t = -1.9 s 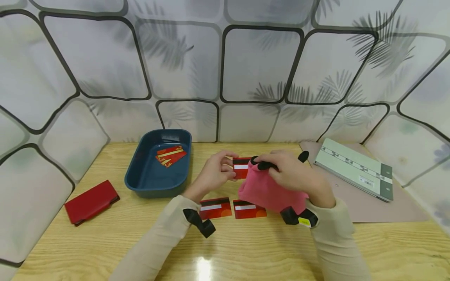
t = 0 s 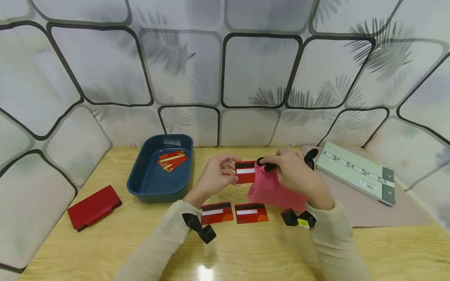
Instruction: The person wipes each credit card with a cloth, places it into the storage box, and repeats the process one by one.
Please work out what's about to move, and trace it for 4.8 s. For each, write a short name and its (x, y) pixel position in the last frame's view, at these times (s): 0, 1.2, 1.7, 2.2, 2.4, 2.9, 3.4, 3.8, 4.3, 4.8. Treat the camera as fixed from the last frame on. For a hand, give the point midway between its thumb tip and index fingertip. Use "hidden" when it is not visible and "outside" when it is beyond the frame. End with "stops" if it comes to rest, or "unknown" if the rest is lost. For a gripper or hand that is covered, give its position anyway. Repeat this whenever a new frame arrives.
pink cloth with black trim: (276, 187) (292, 184) (273, 190) (265, 191) (265, 189) (264, 189) (268, 190) (276, 189) (285, 186) (291, 184)
right hand: (269, 164) (283, 159) (263, 165) (252, 168) (254, 168) (252, 169) (257, 167) (265, 165) (275, 162) (281, 160)

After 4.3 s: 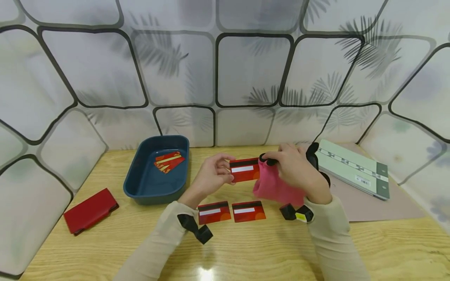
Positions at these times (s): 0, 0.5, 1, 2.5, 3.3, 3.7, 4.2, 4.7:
pink cloth with black trim: (281, 183) (287, 181) (284, 183) (259, 190) (263, 191) (271, 185) (283, 181) (283, 180)
red credit card: (245, 169) (245, 168) (243, 168) (238, 168) (237, 173) (241, 170) (241, 163) (238, 162)
right hand: (270, 160) (276, 158) (273, 159) (247, 170) (252, 166) (262, 161) (273, 157) (275, 156)

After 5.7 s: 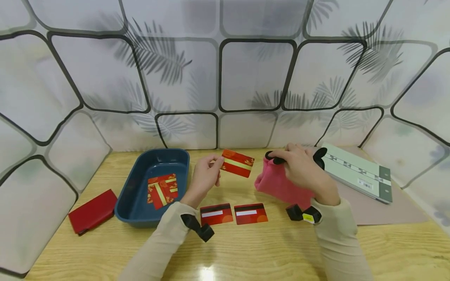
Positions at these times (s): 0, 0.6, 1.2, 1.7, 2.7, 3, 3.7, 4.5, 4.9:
pink cloth with black trim: (284, 183) (280, 184) (265, 189) (262, 191) (286, 182) (289, 182) (266, 189) stops
red credit card: (237, 163) (237, 158) (245, 165) (243, 167) (247, 166) (244, 165) (242, 167) stops
left hand: (225, 162) (227, 166) (239, 172) (240, 177) (233, 168) (233, 167) (235, 170) stops
right hand: (277, 159) (273, 162) (256, 168) (252, 170) (276, 162) (280, 161) (255, 169) stops

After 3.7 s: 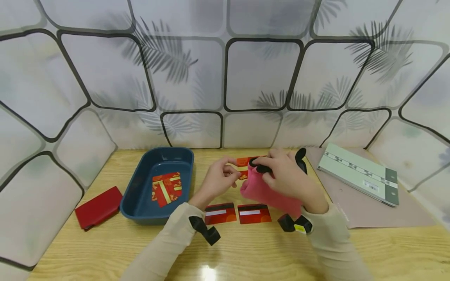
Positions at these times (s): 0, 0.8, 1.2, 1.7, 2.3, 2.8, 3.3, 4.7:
pink cloth with black trim: (271, 189) (265, 188) (268, 188) (278, 183) (289, 182) (293, 179) (275, 187) (279, 183)
right hand: (259, 169) (255, 169) (258, 167) (269, 161) (281, 158) (285, 156) (265, 163) (271, 159)

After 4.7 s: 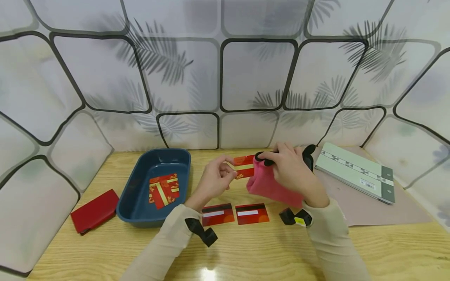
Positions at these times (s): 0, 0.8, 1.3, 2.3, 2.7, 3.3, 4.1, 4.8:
pink cloth with black trim: (276, 183) (287, 181) (282, 183) (280, 183) (280, 183) (280, 183) stops
red credit card: (247, 166) (244, 162) (188, 156) (167, 183) stops
left hand: (237, 170) (229, 166) (176, 162) (153, 180) (173, 180) (209, 205) (218, 215) (215, 215)
right hand: (267, 159) (277, 158) (271, 161) (270, 162) (270, 161) (269, 162) (268, 164) (266, 166)

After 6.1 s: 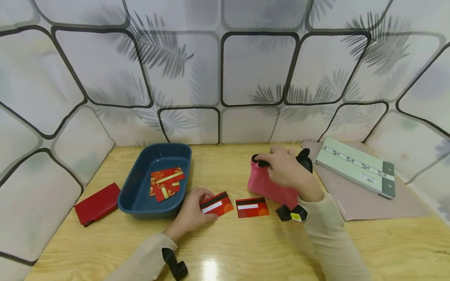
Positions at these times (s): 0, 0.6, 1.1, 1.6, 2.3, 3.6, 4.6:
pink cloth with black trim: (274, 182) (275, 181) (284, 174) (281, 178) (266, 176) (277, 179) (280, 184)
red credit card: (217, 205) (219, 199) (237, 179) (242, 163) (242, 163) (247, 165) (246, 163)
left hand: (217, 206) (217, 198) (229, 174) (232, 160) (243, 160) (239, 159) (237, 158)
right hand: (263, 162) (265, 161) (276, 150) (274, 150) (257, 157) (269, 154) (270, 161)

